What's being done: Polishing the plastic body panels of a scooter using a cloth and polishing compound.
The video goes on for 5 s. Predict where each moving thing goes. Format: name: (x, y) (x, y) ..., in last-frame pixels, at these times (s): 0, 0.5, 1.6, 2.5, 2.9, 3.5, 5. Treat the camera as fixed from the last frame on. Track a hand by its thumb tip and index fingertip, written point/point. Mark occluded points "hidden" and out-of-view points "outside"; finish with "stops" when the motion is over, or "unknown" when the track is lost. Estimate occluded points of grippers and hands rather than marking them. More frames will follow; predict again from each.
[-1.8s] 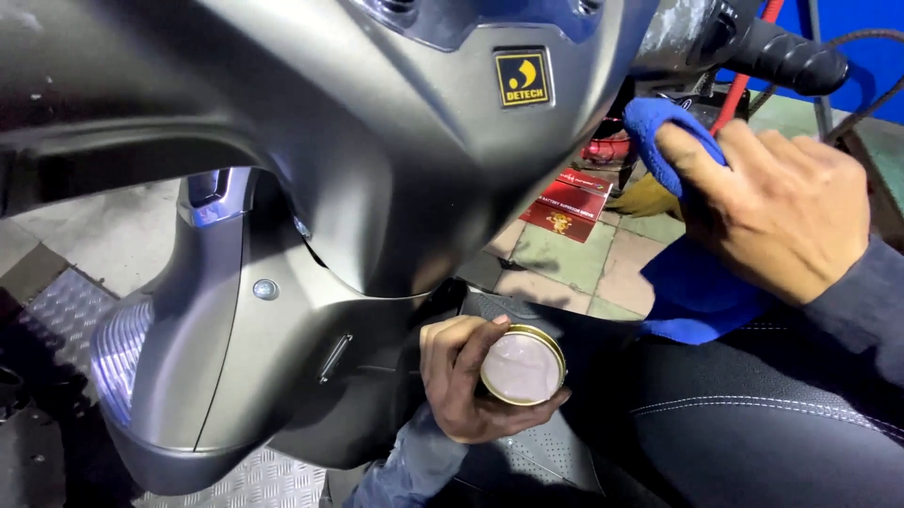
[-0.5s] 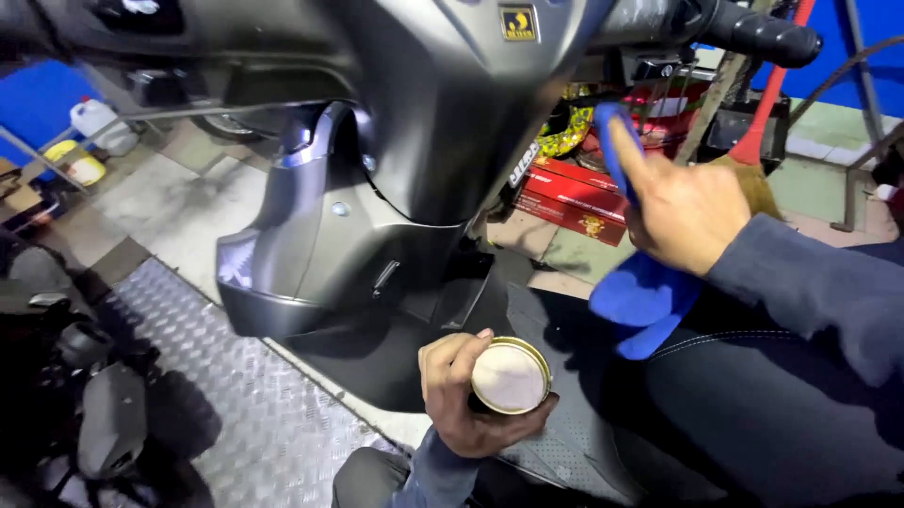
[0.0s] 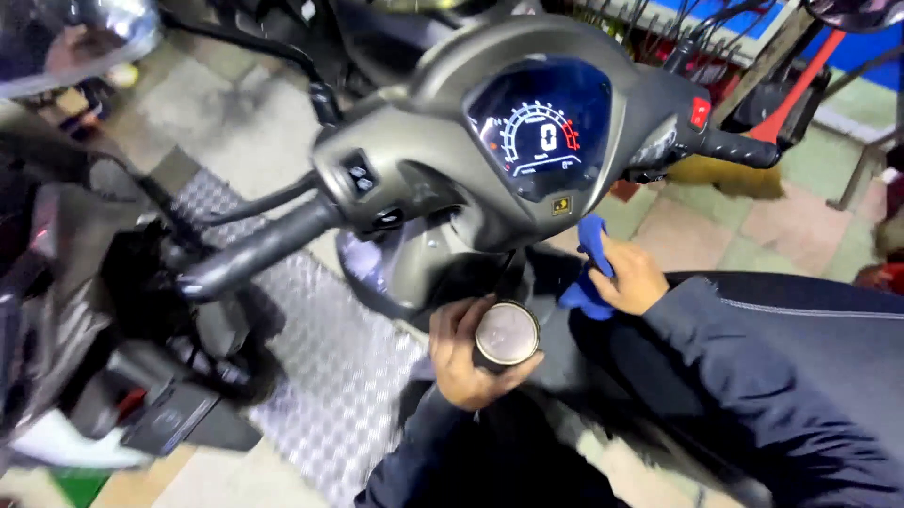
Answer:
round tin of polishing compound: (507, 334) (500, 359) outside outside outside stops
blue microfiber cloth: (592, 268) (561, 352) outside outside outside (233, 211) (142, 242)
scooter handlebar with speedometer: (523, 148) (523, 148) (523, 148) (523, 148) (523, 148) (523, 148) (508, 169)
left hand: (537, 351)/(488, 303) (528, 367)/(481, 332) outside outside outside (257, 229)/(218, 215) (195, 253)/(141, 267)
right hand: (590, 274)/(589, 237) (555, 351)/(570, 313) outside outside outside (697, 289)/(730, 237) (703, 151)/(680, 99)

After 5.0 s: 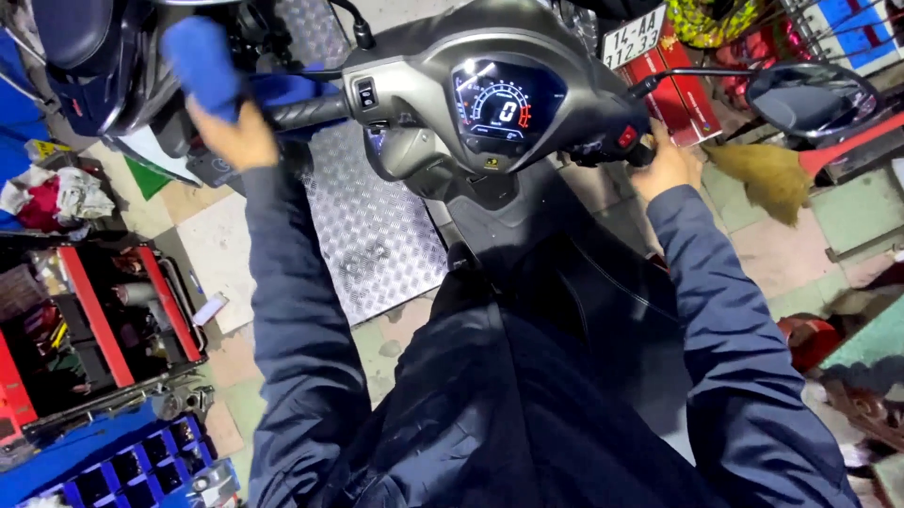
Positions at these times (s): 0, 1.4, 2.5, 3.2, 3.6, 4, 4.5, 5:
blue microfiber cloth: (212, 71) (443, 293) (492, 224) (555, 188) (560, 181) (559, 182) (553, 183) (521, 197)
scooter handlebar with speedometer: (497, 106) (498, 167) (487, 125) (468, 128) (470, 127) (471, 127) (474, 126) (485, 127)
left hand: (242, 90)/(209, 85) (439, 306)/(440, 305) (518, 233)/(512, 206) (560, 205)/(575, 174) (555, 199)/(576, 176) (555, 200)/(577, 171) (552, 204)/(564, 177) (517, 214)/(512, 199)
right hand: (634, 167)/(649, 117) (637, 164)/(651, 146) (626, 172)/(645, 124) stops

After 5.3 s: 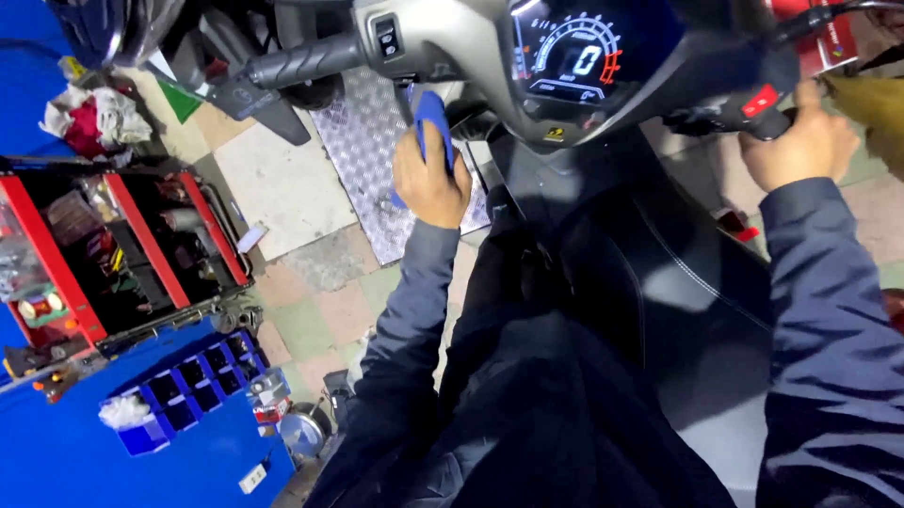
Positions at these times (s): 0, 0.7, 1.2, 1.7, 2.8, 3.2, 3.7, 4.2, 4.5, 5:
blue microfiber cloth: (429, 127) (445, 111) (458, 104) (456, 95) (456, 94) (445, 100) stops
scooter handlebar with speedometer: (576, 59) (601, 59) (601, 57) (596, 48) (597, 52) (600, 50) (604, 46) (598, 48) stops
left hand: (457, 147)/(429, 119) (449, 144)/(451, 95) (479, 136)/(453, 95) (488, 135)/(452, 94) (482, 132)/(449, 90) (470, 136)/(437, 92) (450, 140)/(442, 92) (453, 141)/(441, 94) (442, 133)/(442, 91) (434, 133)/(435, 96)

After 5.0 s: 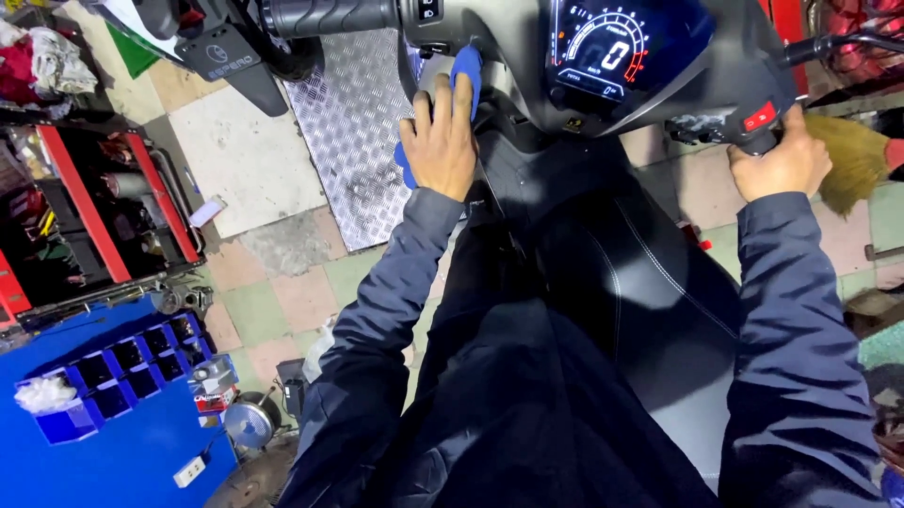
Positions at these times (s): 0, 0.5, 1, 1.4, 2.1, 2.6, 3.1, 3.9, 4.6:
blue microfiber cloth: (462, 82) (461, 81) (461, 79) (458, 81) (468, 69) (467, 70) (465, 68) (466, 60) (478, 78)
left hand: (452, 111)/(459, 73) (444, 107)/(461, 69) (438, 110)/(460, 67) (438, 113)/(455, 69) (444, 105)/(465, 60) (445, 103)/(464, 58) (441, 105)/(461, 57) (454, 99)/(464, 49) (499, 116)/(474, 69)

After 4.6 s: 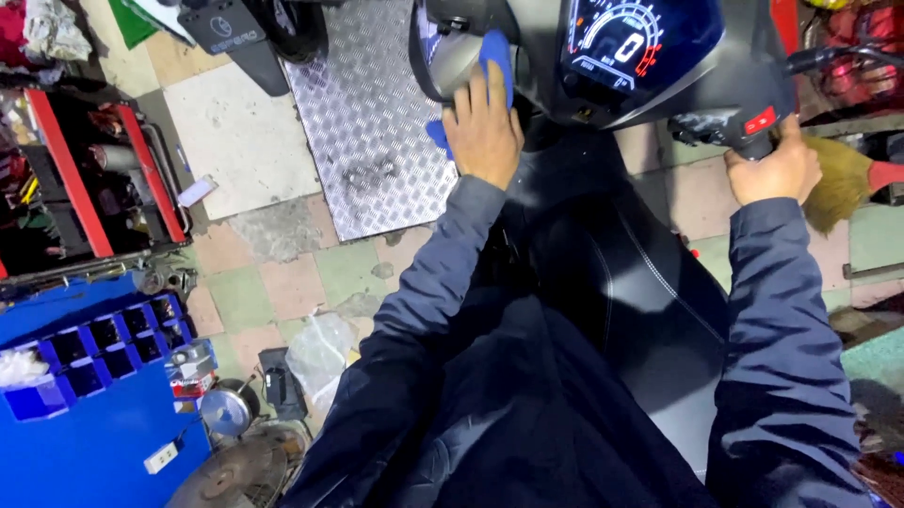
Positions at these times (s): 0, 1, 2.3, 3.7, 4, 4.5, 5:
blue microfiber cloth: (492, 68) (482, 63) (479, 60) (470, 68) (478, 63) (477, 60) (486, 49)
left hand: (509, 108)/(488, 58) (472, 101)/(479, 53) (460, 94)/(480, 47) (473, 103)/(473, 59) stops

